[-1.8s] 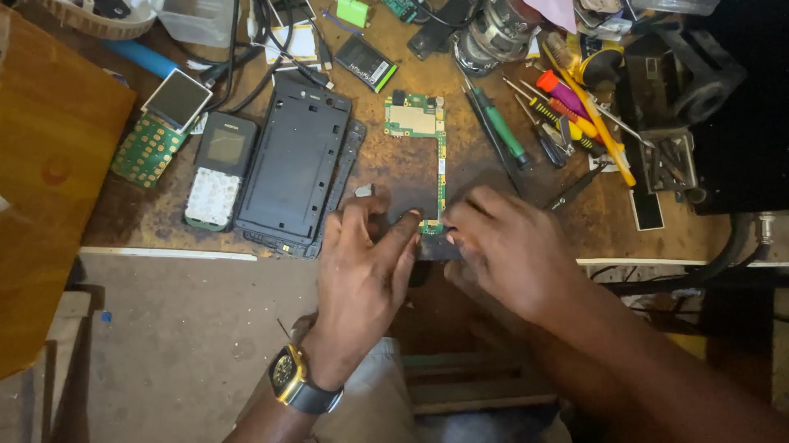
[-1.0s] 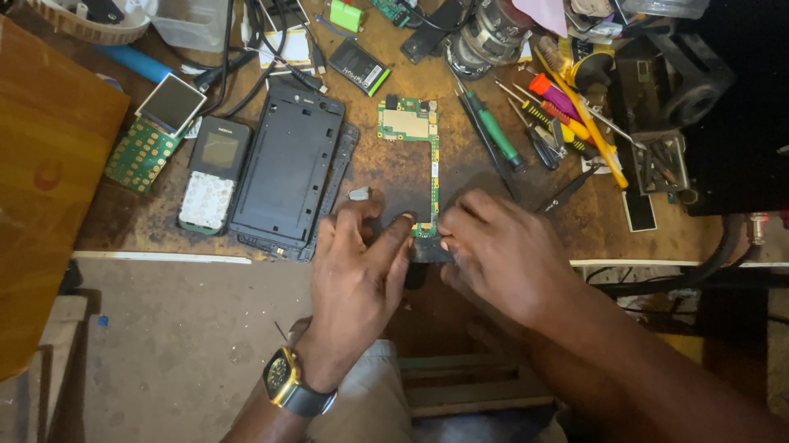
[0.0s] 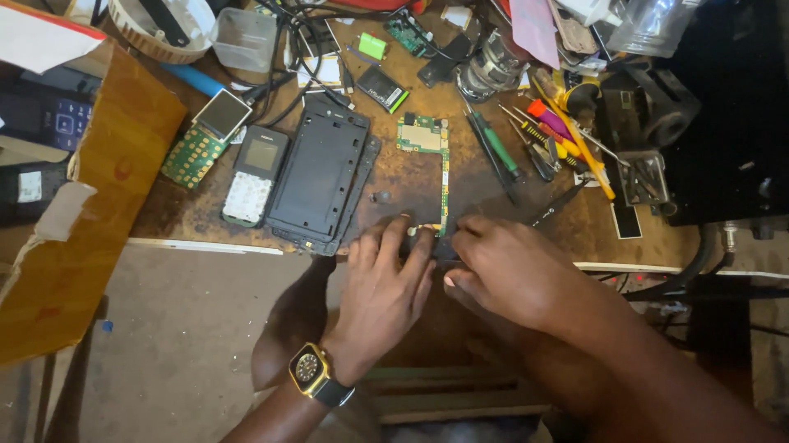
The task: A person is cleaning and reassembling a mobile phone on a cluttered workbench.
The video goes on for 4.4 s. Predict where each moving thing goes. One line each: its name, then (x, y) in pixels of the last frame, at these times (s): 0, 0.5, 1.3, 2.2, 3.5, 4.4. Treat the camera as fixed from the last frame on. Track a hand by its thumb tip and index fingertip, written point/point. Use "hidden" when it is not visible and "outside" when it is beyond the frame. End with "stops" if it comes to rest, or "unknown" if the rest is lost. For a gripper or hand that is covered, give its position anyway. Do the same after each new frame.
left hand: (432, 261)/(432, 231) (430, 261)/(431, 233) (428, 261)/(431, 231) (431, 262)/(432, 234) (433, 263)/(428, 226) (416, 261)/(386, 218)
right hand: (453, 276)/(463, 257) (452, 275)/(463, 257) (452, 276)/(461, 259) (450, 276)/(458, 254) (408, 184)/(415, 174) (361, 133)/(360, 103)

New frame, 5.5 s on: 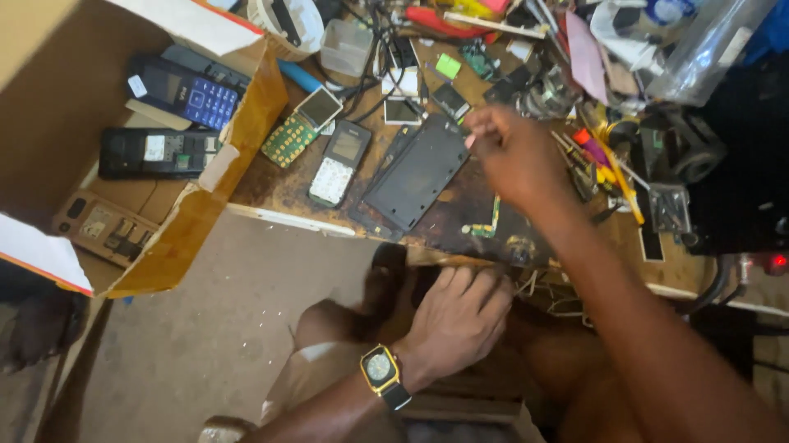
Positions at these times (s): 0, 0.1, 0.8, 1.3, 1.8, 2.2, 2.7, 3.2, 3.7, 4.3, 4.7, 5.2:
left hand: (509, 301)/(509, 282) (509, 301)/(508, 285) (504, 305)/(497, 295) (501, 302)/(496, 291) (501, 300)/(493, 291) (499, 300)/(491, 294) (498, 301)/(497, 296) (504, 299)/(510, 291) (505, 294)/(506, 288) (504, 298)/(502, 296) (493, 283)/(486, 287) (445, 221)/(402, 175)
right hand: (483, 138)/(467, 127) (470, 145)/(469, 128) (475, 164)/(476, 155) (473, 179)/(474, 164) (476, 182)/(475, 167) (472, 183)/(470, 171) (475, 183)/(476, 172) (472, 184)/(472, 167) (475, 187)/(474, 172) (475, 189)/(475, 171) (477, 187)/(476, 171) (456, 195)/(452, 186)

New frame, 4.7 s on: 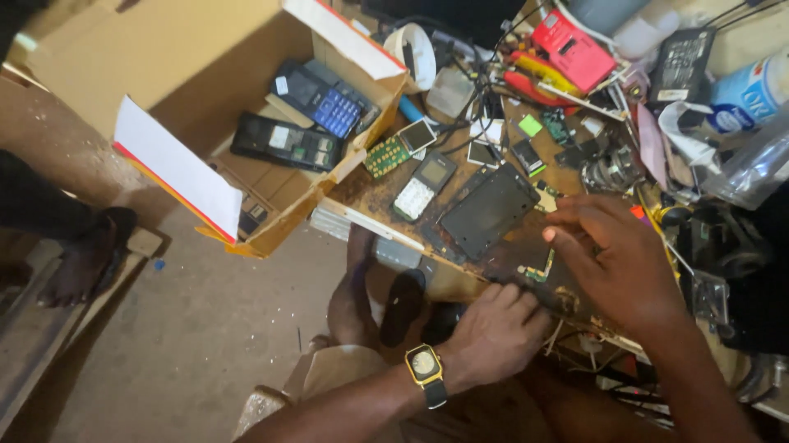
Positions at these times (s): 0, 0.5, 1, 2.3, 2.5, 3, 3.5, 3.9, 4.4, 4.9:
black phone housing: (488, 212) (500, 207) (498, 203) (497, 235) (482, 252) (483, 254) (481, 250) (469, 237) (468, 240) (456, 235)
yellow toothbrush: hidden hidden hidden hidden hidden (657, 267) (658, 197) (543, 260) (541, 238) (510, 295)
left hand: (539, 326)/(531, 328) (505, 258)/(478, 209) (504, 253)/(481, 206) (464, 221)/(513, 216) (451, 223)/(511, 251) (451, 216)/(524, 227) (450, 212)/(523, 227) (433, 200)/(510, 207) (436, 201)/(507, 216) (426, 202)/(493, 211)
right hand: (551, 234)/(549, 220) (518, 238)/(514, 230) (522, 239)/(518, 226) (524, 244)/(524, 227) (518, 258)/(516, 250) (650, 243)/(646, 238) (683, 229)/(682, 219) (570, 273)/(571, 270) (568, 257)/(566, 251) (531, 302)/(526, 299)

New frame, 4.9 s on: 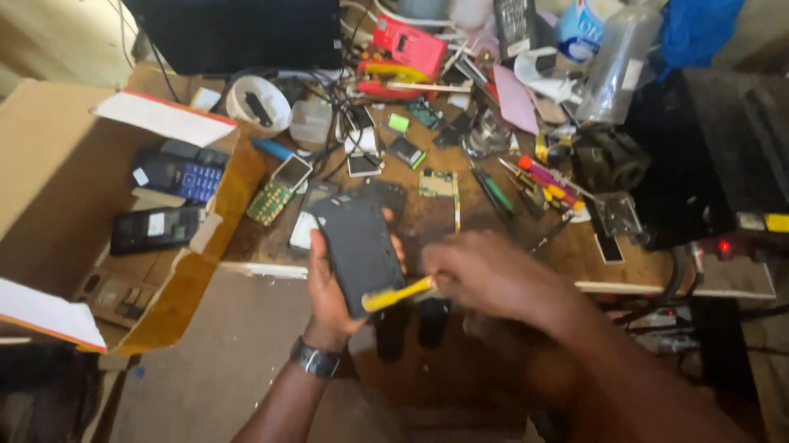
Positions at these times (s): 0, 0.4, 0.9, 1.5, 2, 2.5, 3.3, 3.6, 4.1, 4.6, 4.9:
black phone housing: (359, 250) (345, 247) (328, 245) (304, 233) (287, 233) (305, 236) (311, 237) (312, 238) (303, 234) (306, 238) (334, 249)
yellow toothbrush: (417, 288) (390, 250) (371, 249) (384, 279) (404, 281) (408, 262) (419, 262) (408, 269) (399, 281) (389, 280) (371, 285)
left hand: (312, 232)/(384, 215) (297, 238)/(357, 208) (281, 237)/(332, 203) (248, 231)/(319, 201) (235, 231)/(301, 189) (247, 231)/(324, 193) (264, 233)/(330, 199) (264, 231)/(330, 197) (252, 230)/(313, 198) (256, 236)/(326, 199) (281, 238)/(354, 213)
right hand: (442, 286)/(439, 285) (406, 270)/(411, 264) (387, 269)/(390, 271) (404, 289)/(402, 283) (424, 288)/(432, 283) (425, 272)/(436, 266) (437, 269)/(450, 266) (434, 277)/(436, 270) (418, 296)/(428, 296) (406, 302)/(412, 304) (391, 305)/(395, 307)

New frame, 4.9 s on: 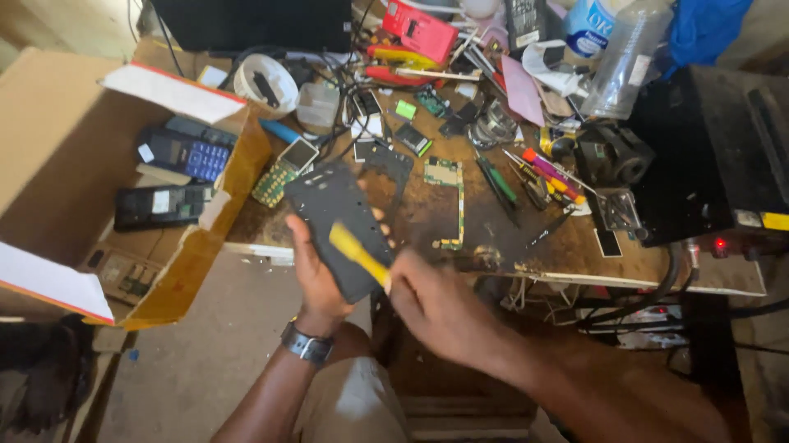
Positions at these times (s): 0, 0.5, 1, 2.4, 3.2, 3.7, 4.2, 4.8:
black phone housing: (340, 231) (367, 246) (375, 253) (395, 277) stops
yellow toothbrush: (376, 268) (429, 209) (425, 211) (431, 232) (406, 280) (429, 244) (417, 260) (406, 277)
left hand: (288, 217)/(361, 196) (320, 226)/(392, 221) (334, 235)/(402, 235) (339, 224)/(431, 254) (359, 229)/(439, 256) (353, 221)/(437, 257) (357, 223)/(436, 263) (361, 224)/(436, 265)
right hand: (395, 288)/(398, 290) (447, 235)/(446, 227) (442, 239)/(448, 238) (455, 230)/(459, 231) (413, 281)/(422, 278) (451, 241)/(450, 226) (430, 255)/(431, 250) (416, 272)/(420, 268)

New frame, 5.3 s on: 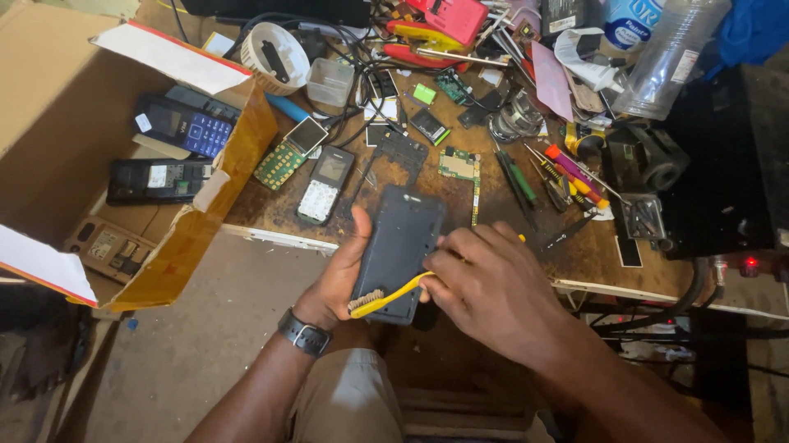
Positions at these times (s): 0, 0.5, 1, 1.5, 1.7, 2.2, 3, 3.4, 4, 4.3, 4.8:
black phone housing: (397, 255) (350, 214) (343, 210) (348, 221) (340, 219) (352, 215) (388, 238) (392, 242) (391, 244) (392, 245) (394, 251)
yellow toothbrush: (414, 283) (438, 256) (435, 248) (407, 246) (392, 297) (408, 254) (450, 222) (480, 201) (465, 217) (473, 210) (470, 211)
left hand: (355, 211)/(434, 237) (284, 200)/(377, 171) (281, 204)/(369, 173) (308, 236)/(369, 185) (293, 228)/(367, 185) (287, 203)/(380, 179) (342, 199)/(425, 222) (346, 202)/(428, 233) (351, 209)/(426, 236) (355, 215)/(425, 232) (361, 215)/(429, 222)
right hand: (426, 281)/(433, 269) (457, 256)/(466, 246) (458, 267)/(462, 272) (421, 267)/(422, 272) (418, 315)/(414, 315) (431, 272)/(441, 280) (468, 250)/(475, 239) (485, 230)/(494, 228) (482, 237)/(494, 245) stops

